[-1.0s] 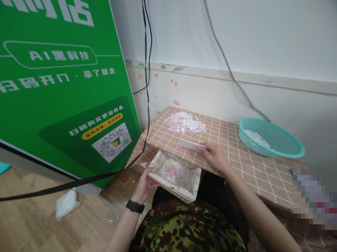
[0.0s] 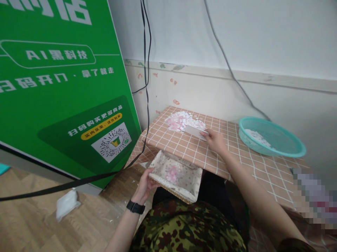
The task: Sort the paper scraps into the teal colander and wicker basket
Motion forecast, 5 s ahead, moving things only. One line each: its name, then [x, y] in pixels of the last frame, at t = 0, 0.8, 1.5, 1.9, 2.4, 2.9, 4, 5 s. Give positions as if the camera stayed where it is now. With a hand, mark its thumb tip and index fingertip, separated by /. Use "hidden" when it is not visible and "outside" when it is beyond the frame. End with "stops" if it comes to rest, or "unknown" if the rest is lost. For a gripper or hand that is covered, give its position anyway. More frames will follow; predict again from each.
white plastic scraper card: [196, 132] [191, 140] [191, 140] [195, 134] [189, 154] [212, 137] [215, 133] [214, 138]
right hand: [203, 133]/[202, 133] [199, 140]/[200, 144] [199, 140]/[197, 142] [202, 137]/[201, 136] [199, 158]/[195, 157] [221, 140]/[219, 141] [224, 135]/[224, 139] [223, 137]/[223, 141]

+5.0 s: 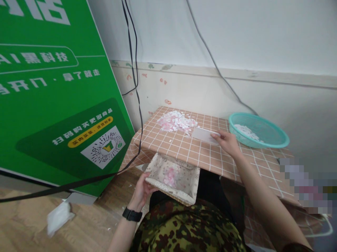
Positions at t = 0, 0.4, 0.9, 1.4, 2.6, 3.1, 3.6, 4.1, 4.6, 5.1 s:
white plastic scraper card: [205, 136] [204, 138] [196, 134] [193, 133] [181, 138] [185, 133] [206, 134] [202, 134] [203, 134] [199, 135]
right hand: [213, 134]/[214, 138] [212, 138]/[211, 140] [205, 134]/[204, 136] [200, 130]/[200, 132] [187, 134]/[191, 139] [191, 129]/[194, 134] [212, 132]/[216, 137] [210, 132]/[212, 137] [209, 132]/[212, 137] [207, 134]/[208, 137]

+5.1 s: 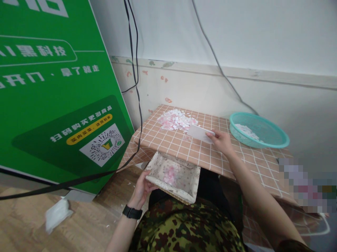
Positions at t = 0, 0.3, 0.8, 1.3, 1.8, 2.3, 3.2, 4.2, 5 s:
fabric-lined wicker basket: [174, 177] [174, 177] [174, 177] [174, 176] [174, 176] [174, 176] [183, 183] stops
white plastic scraper card: [200, 134] [201, 137] [199, 144] [193, 150] [199, 139] [189, 151] [202, 124] [197, 122] [195, 124]
left hand: [150, 171]/[154, 171] [150, 171]/[154, 170] [151, 170]/[155, 170] [150, 170]/[155, 169] [150, 170]/[155, 169] [150, 170]/[154, 169] [159, 176]/[162, 176] [162, 176]/[163, 171] [160, 175]/[163, 172]
right hand: [209, 133]/[209, 136] [209, 137]/[208, 139] [208, 149]/[206, 148] [202, 155]/[198, 153] [206, 143]/[204, 143] [199, 156]/[194, 153] [208, 124]/[208, 126] [203, 120]/[203, 124] [201, 121]/[202, 125]

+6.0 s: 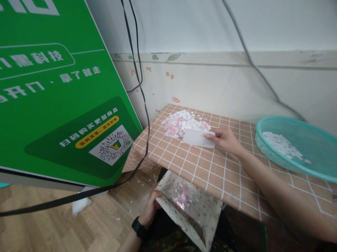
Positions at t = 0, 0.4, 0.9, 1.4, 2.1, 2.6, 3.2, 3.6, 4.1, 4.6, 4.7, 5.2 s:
white plastic scraper card: [199, 138] [200, 136] [199, 138] [198, 138] [196, 138] [188, 141] [208, 146] [208, 155] [207, 155] [205, 156] [205, 156] [203, 154]
right hand: [208, 135]/[208, 139] [208, 134]/[208, 137] [206, 135]/[208, 140] [206, 136]/[207, 140] [204, 137]/[205, 141] [197, 139]/[197, 142] [217, 149]/[218, 150] [219, 161]/[219, 158] [216, 161]/[216, 160] [213, 160]/[214, 160] [213, 160]/[214, 161] [211, 158]/[212, 158]

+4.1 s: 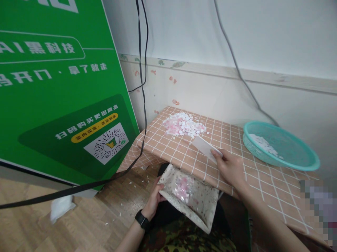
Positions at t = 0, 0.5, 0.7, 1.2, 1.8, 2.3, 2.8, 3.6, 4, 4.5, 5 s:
fabric-lined wicker basket: [190, 197] [189, 196] [189, 196] [189, 196] [189, 196] [189, 196] [189, 196] [189, 196] [186, 193] [177, 188] [175, 186]
white plastic scraper card: [206, 148] [205, 149] [205, 149] [203, 148] [201, 146] [201, 146] [205, 145] [199, 146] [194, 142] [201, 153] [199, 160]
left hand: [162, 184]/[164, 176] [162, 184]/[165, 177] [161, 184]/[164, 177] [161, 184]/[164, 177] [161, 184]/[164, 177] [161, 184]/[163, 177] [161, 184]/[164, 177] [161, 184]/[164, 177] [159, 182]/[163, 177] [151, 179]/[155, 175] [149, 174]/[155, 174]
right hand: [214, 152]/[213, 153] [213, 151]/[212, 153] [212, 152]/[212, 154] [211, 150]/[210, 151] [208, 147]/[208, 149] [208, 147]/[208, 150] [212, 146]/[212, 149] [206, 148]/[205, 149] [202, 146]/[200, 146] [210, 157]/[208, 155] [209, 167]/[205, 164]

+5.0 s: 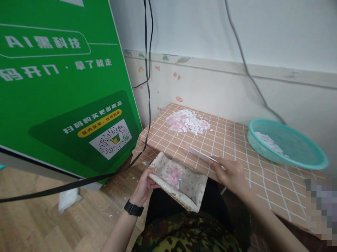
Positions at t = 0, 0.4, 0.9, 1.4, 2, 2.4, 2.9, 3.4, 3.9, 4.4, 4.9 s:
white plastic scraper card: [203, 156] [195, 163] [191, 146] [207, 144] [207, 142] [201, 147] [206, 142] [197, 136] [198, 134] [196, 135] [194, 132]
right hand: [213, 163]/[209, 160] [207, 170]/[200, 165] [201, 152]/[197, 149] [215, 148]/[214, 147] [215, 147]/[215, 148] [210, 152]/[207, 151] [212, 145]/[213, 148] [204, 140]/[204, 140] [205, 137]/[206, 140] [205, 137]/[205, 140] [202, 134]/[202, 134]

